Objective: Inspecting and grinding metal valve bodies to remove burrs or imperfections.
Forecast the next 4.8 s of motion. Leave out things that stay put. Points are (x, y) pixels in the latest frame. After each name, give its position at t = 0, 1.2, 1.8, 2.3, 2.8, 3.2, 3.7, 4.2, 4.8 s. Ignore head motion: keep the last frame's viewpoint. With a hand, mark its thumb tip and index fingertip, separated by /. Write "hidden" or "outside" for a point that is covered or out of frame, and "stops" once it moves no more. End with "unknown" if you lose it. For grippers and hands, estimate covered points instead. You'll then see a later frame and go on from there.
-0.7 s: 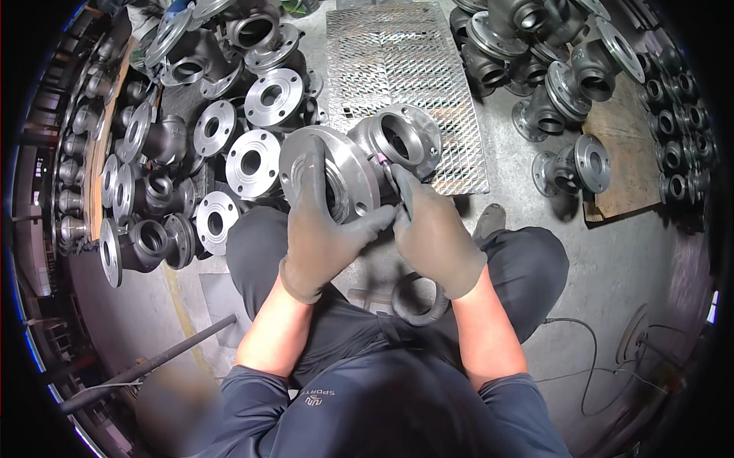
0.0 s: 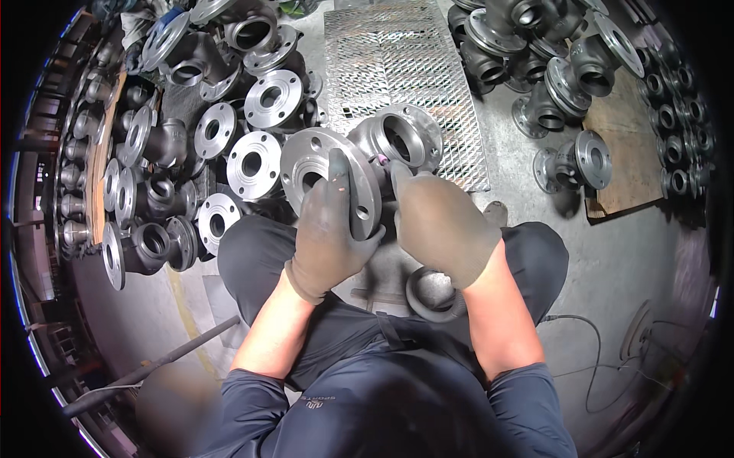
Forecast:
flanged metal valve body: (365, 156) (343, 169) (343, 164) (342, 163) (346, 160) (345, 165) (339, 178) (339, 173) (338, 179)
pencil grinder with hose: (388, 169) (445, 193) (405, 181) (402, 178) (392, 174) (421, 167) (435, 186) (428, 187) (424, 186)
left hand: (378, 226)/(340, 151) (320, 188)/(266, 139) (326, 190)/(268, 127) (321, 191)/(267, 131) (326, 185)/(271, 120) (334, 214)/(288, 132) (330, 193)/(263, 135) (343, 218)/(281, 140) (312, 228)/(265, 148)
right hand: (408, 201)/(403, 182) (451, 211)/(444, 174) (405, 198)/(407, 170) (406, 195)/(404, 164) (395, 196)/(394, 160) (424, 191)/(423, 156) (437, 204)/(439, 171) (431, 208)/(430, 175) (424, 206)/(426, 175)

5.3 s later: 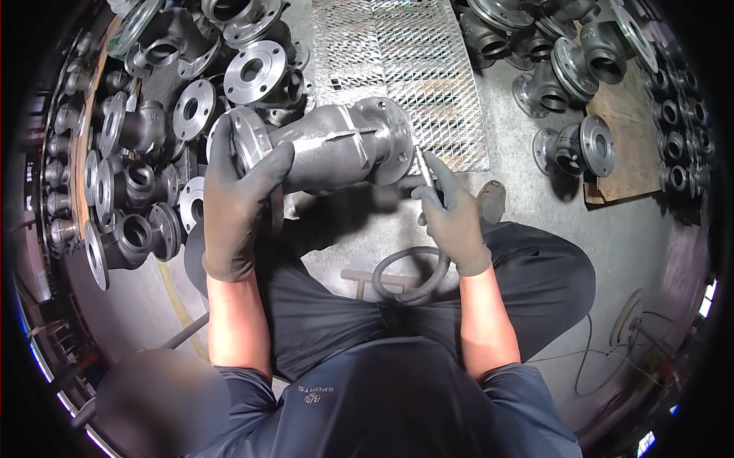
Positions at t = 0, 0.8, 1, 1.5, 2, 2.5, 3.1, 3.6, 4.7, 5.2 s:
flanged metal valve body: (319, 149) (321, 153) (322, 153) (323, 153) (325, 153) (329, 159) (328, 133) (355, 111) (389, 102) (396, 158)
pencil grinder with hose: (424, 171) (399, 166) (403, 164) (392, 173) (399, 172) (447, 169) (434, 170) (507, 148) (532, 104) (515, 88)
left hand: (286, 148)/(237, 118) (281, 159)/(234, 128) (284, 158)/(238, 129) (284, 156)/(233, 126) (306, 193)/(239, 124) (312, 185)/(248, 114) (309, 138)/(255, 94) (357, 147)/(369, 91) (393, 146)/(412, 103) (386, 220)/(472, 170)
right hand: (421, 195)/(425, 159) (401, 179)/(397, 144) (404, 178)/(398, 145) (398, 187)/(397, 153) (404, 190)/(403, 156) (446, 188)/(447, 154) (432, 187)/(437, 157) (502, 173)/(510, 133) (535, 137)/(531, 91) (523, 120)/(515, 74)

